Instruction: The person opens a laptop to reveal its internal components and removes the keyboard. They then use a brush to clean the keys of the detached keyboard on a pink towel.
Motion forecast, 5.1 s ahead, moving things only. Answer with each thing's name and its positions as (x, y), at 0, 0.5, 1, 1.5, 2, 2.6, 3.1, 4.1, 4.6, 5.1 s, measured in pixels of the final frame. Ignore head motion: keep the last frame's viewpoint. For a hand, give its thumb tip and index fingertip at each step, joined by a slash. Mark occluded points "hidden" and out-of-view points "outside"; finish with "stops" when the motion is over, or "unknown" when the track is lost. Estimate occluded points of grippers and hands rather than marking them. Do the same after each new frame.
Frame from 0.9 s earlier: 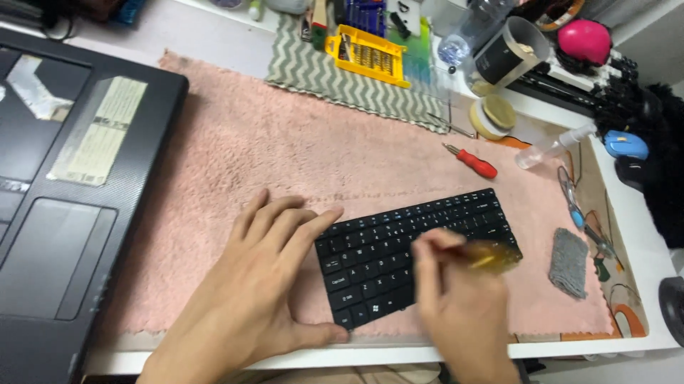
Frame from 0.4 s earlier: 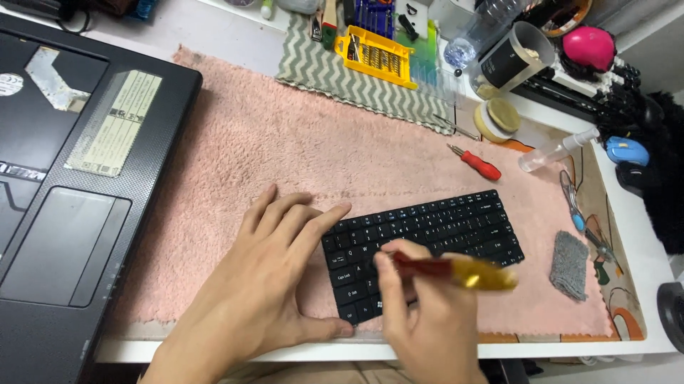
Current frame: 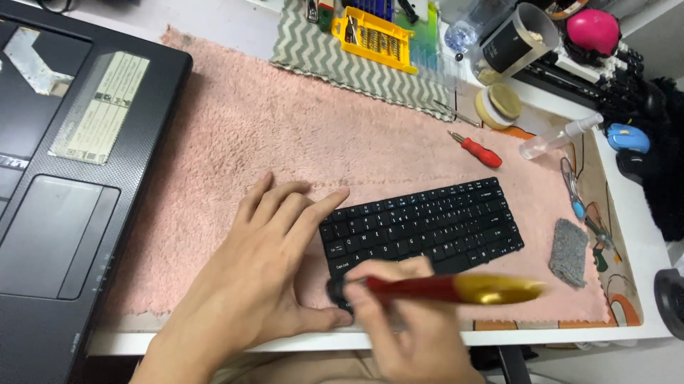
red and yellow handled brush: (422, 289) (460, 278) (485, 248) (592, 221) (631, 224) (597, 216) (599, 219) (598, 195) (494, 224) (640, 236)
left hand: (355, 319)/(346, 193) (356, 322)/(349, 190) (357, 320)/(352, 188) (358, 320)/(348, 188) (318, 327)/(315, 182) (287, 230)/(298, 184) (281, 220)/(292, 186) (297, 263)/(301, 183) (355, 319)/(349, 187) (343, 324)/(344, 189)
right hand: (359, 292)/(353, 278) (389, 278)/(382, 273) (422, 257)/(413, 252) (517, 224)/(510, 227) (561, 225)/(553, 228) (538, 218)/(521, 225) (538, 225)/(525, 228) (530, 202)/(519, 222) (441, 233)/(429, 230) (571, 224)/(551, 223)

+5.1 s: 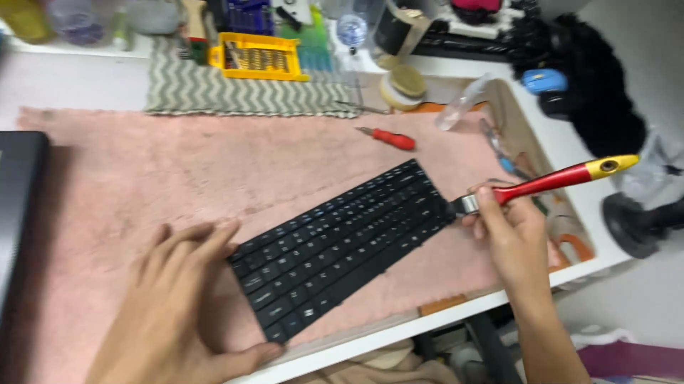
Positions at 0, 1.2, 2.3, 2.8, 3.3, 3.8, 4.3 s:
red and yellow handled brush: (540, 185) (461, 198) (404, 225) (527, 192) (508, 187) (520, 190) (466, 209)
left hand: (277, 355)/(236, 225) (282, 353)/(237, 226) (281, 356)/(236, 226) (278, 360)/(236, 228) (282, 355)/(236, 224) (264, 322)/(243, 229) (320, 343)/(271, 233)
right hand: (480, 190)/(467, 192) (409, 218)/(404, 224) (339, 259)/(337, 256) (469, 196)/(459, 195) (460, 204)/(450, 203) (470, 199)/(461, 202) (415, 231)/(408, 229)

